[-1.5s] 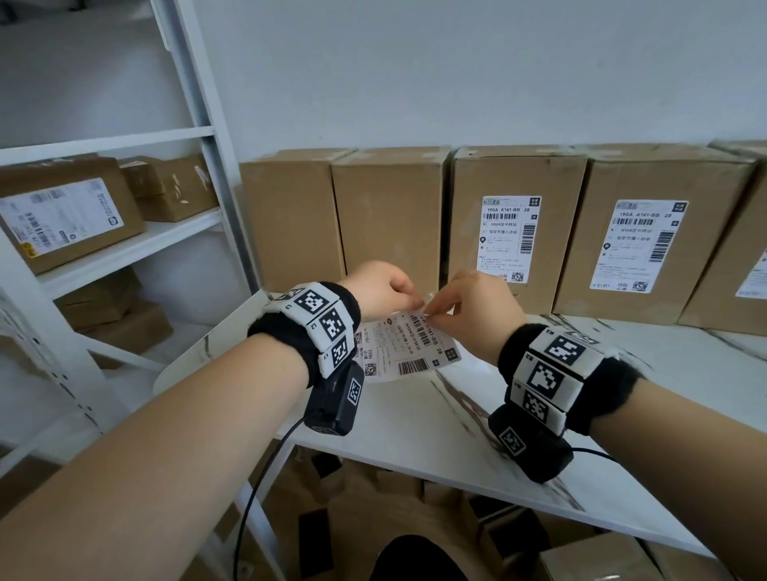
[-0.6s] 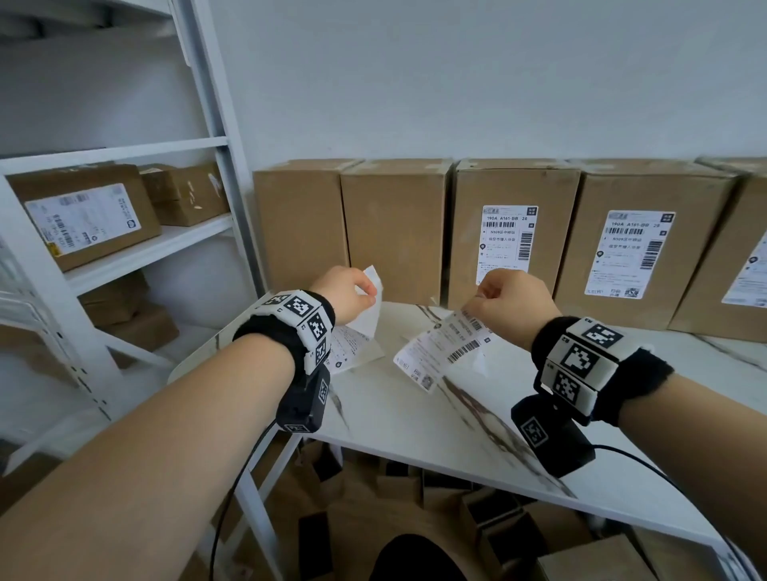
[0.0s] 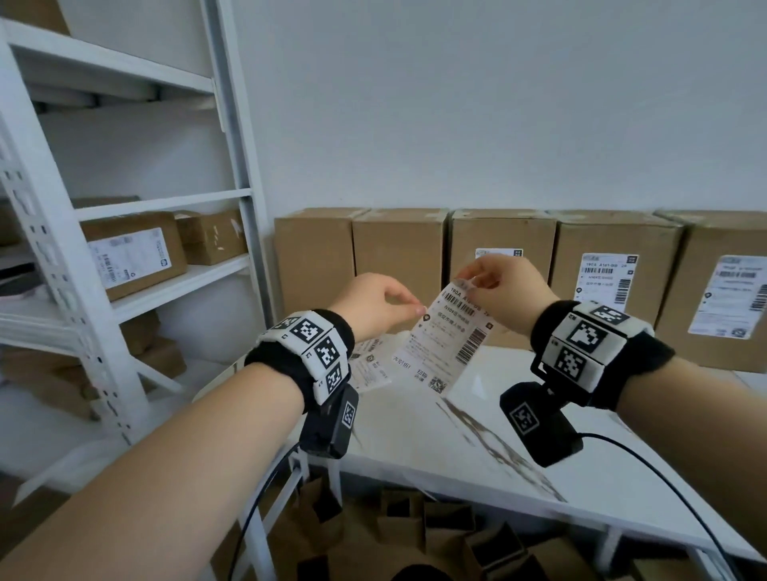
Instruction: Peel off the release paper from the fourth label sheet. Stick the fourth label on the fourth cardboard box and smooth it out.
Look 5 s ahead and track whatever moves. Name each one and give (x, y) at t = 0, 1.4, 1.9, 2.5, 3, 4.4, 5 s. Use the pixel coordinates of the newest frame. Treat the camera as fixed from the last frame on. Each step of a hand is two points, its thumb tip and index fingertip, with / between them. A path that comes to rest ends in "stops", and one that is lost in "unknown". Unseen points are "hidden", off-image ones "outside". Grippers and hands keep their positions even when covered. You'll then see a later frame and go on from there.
white printed shipping label: (446, 339) (411, 283) (395, 279) (390, 249) (439, 210) (614, 317) (615, 322)
tall brown cardboard box: (400, 254) (397, 261) (400, 260) (404, 240) (454, 259) (612, 330) (610, 330)
left hand: (426, 305)/(423, 307) (355, 241)/(357, 215) (359, 243)/(352, 223) (353, 205)/(344, 181) (381, 153)/(385, 133) (558, 235)/(555, 205) (600, 235)/(554, 205)
right hand: (461, 282)/(453, 278) (415, 254)/(418, 256) (417, 256)/(423, 260) (422, 223)/(434, 233) (491, 180)/(514, 188) (634, 268)/(642, 286) (633, 265)/(652, 282)

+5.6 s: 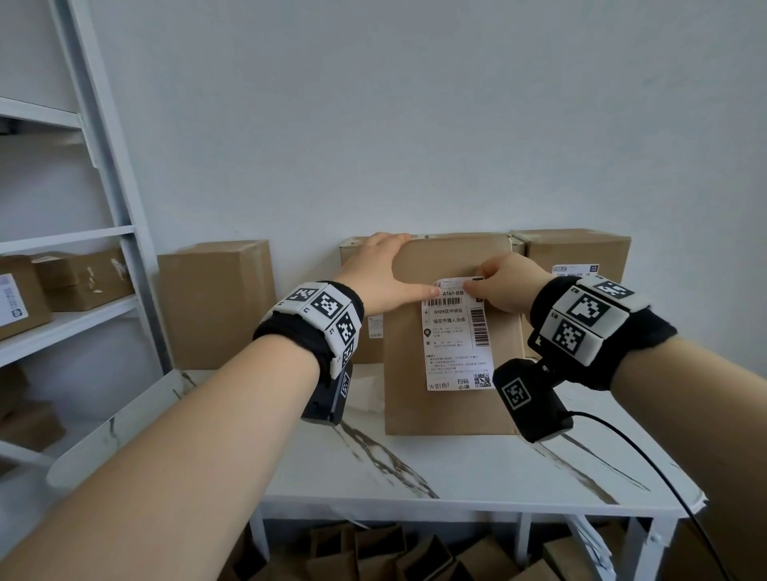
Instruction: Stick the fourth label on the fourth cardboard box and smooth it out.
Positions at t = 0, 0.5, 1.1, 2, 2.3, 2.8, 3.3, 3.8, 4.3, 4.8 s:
right hand: (465, 281)/(482, 295) (460, 298)/(484, 301) (461, 294)/(488, 297) (456, 293)/(481, 291) (455, 296)/(470, 281) (444, 310)/(486, 261) (474, 282)/(479, 277) (437, 287)/(486, 230) (460, 280)/(484, 234) (472, 284)/(482, 238)

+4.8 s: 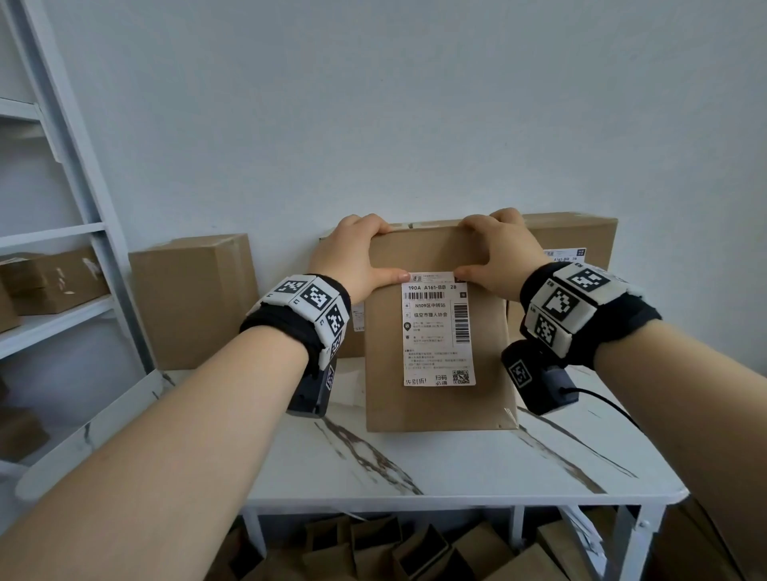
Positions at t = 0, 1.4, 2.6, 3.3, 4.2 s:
left hand: (410, 273)/(390, 231) (417, 271)/(389, 234) (418, 338)/(389, 231) (419, 332)/(390, 228) (418, 332)/(388, 232)
right hand: (453, 272)/(463, 224) (457, 272)/(466, 223) (417, 355)/(469, 219) (448, 389)/(449, 254) (452, 321)/(475, 212)

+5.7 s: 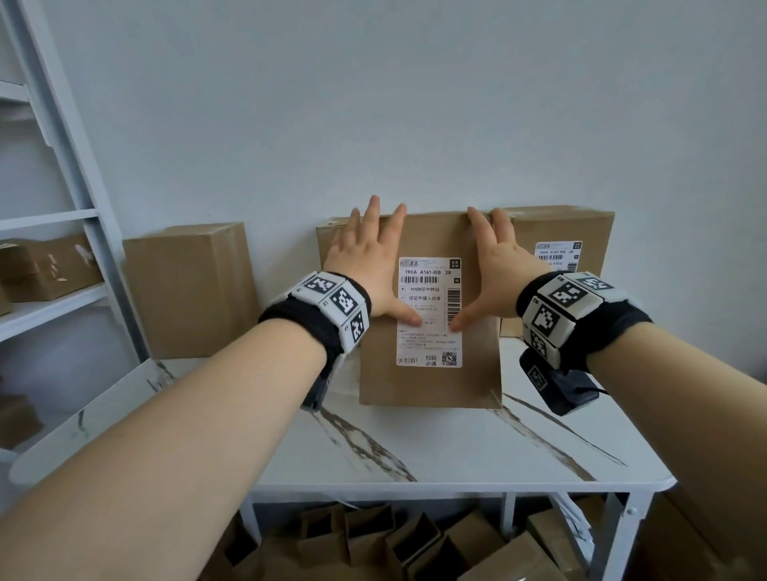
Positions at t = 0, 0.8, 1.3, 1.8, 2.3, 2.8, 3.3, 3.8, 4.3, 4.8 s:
white printed shipping label: (429, 311) (431, 315) (429, 315) (431, 315) (431, 318) (432, 320) (435, 320) (431, 315) (340, 276) (250, 276)
tall brown cardboard box: (430, 310) (432, 314) (432, 312) (432, 313) (434, 314) (433, 316) (436, 317) (431, 311) (340, 269) (252, 263)
left hand: (420, 324)/(398, 203) (410, 260)/(393, 223) (411, 260)/(394, 222) (409, 260)/(392, 222) (411, 261)/(393, 221) (413, 264)/(394, 220) (413, 322)/(391, 216) (406, 307)/(387, 201) (298, 236)/(259, 154) (215, 233)/(188, 172)
right hand: (451, 332)/(472, 204) (418, 293)/(466, 212) (415, 370)/(448, 234) (439, 271)/(488, 196) (443, 258)/(481, 216) (435, 258)/(481, 217) (452, 320)/(486, 208) (448, 296)/(489, 192) (362, 240)/(407, 147) (292, 232)/(311, 188)

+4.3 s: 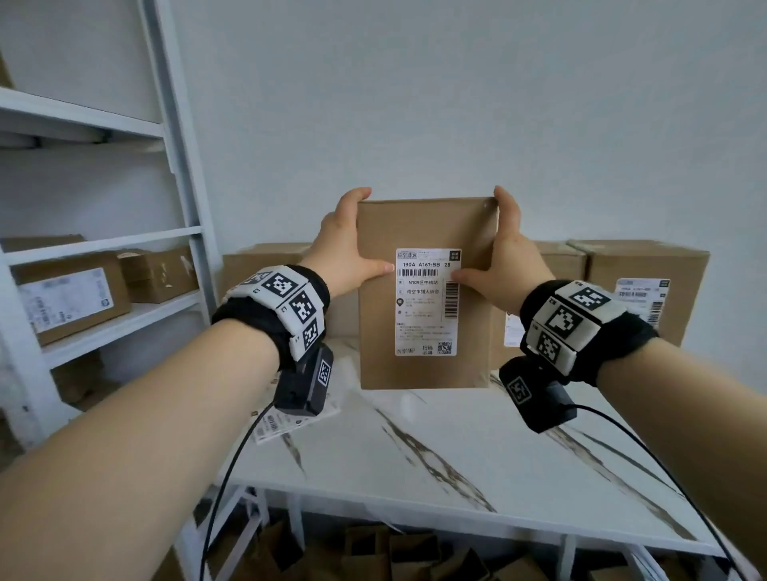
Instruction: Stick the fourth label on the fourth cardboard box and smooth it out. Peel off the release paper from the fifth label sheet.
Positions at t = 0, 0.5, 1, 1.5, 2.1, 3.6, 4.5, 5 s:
white printed shipping label: (427, 302) (331, 289) (338, 291) (341, 296) stops
tall brown cardboard box: (427, 295) (336, 280) (342, 288) (346, 288) (350, 293) (347, 286) stops
white printed shipping label: hidden (310, 378) (310, 378) (310, 378) (310, 378) (309, 367) (313, 334) (305, 334)
translucent white release paper strip: hidden hidden (345, 382) (345, 382) (345, 382) (341, 383) (333, 356) (332, 352)
left hand: (395, 263)/(365, 189) (315, 255)/(296, 202) (324, 265)/(307, 224) (331, 273)/(311, 243) (334, 274)/(320, 240) (300, 369)/(296, 371) (301, 329)/(301, 334) (287, 336)/(290, 343)
right hand: (454, 270)/(502, 186) (381, 258)/(400, 218) (382, 261)/(395, 225) (375, 268)/(387, 242) (382, 281)/(390, 245) (337, 363)/(333, 356) (338, 350)/(339, 345) (339, 351)/(342, 347)

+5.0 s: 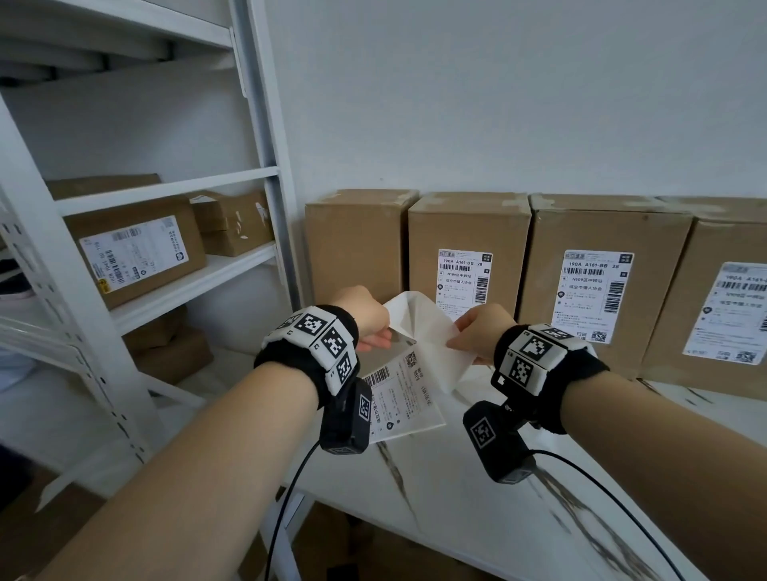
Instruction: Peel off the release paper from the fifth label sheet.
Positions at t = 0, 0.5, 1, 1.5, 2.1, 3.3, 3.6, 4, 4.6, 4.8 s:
white printed shipping label: (405, 315) (380, 308) (407, 334) (445, 312) (441, 332) (520, 306) (555, 307) (545, 301) (486, 253) (471, 259)
translucent white release paper strip: (439, 343) (440, 331) (444, 370) (443, 368) (443, 366) (437, 330) (429, 335) (431, 377) stops
left hand: (384, 318)/(389, 329) (356, 318)/(360, 321) (416, 288)/(414, 303) (401, 314)/(407, 305) (442, 295)/(439, 300) (397, 314)/(405, 315) (395, 321)/(391, 332) (483, 295)/(471, 316) (457, 261)/(445, 260) (444, 265)/(435, 263)
right hand: (448, 342)/(450, 335) (477, 336)/(473, 331) (441, 311)/(430, 316) (494, 296)/(490, 293) (442, 301)/(452, 305) (577, 301)/(563, 293) (640, 291)/(620, 284) (603, 286)/(586, 286) (544, 253)/(545, 247) (505, 249)/(507, 252)

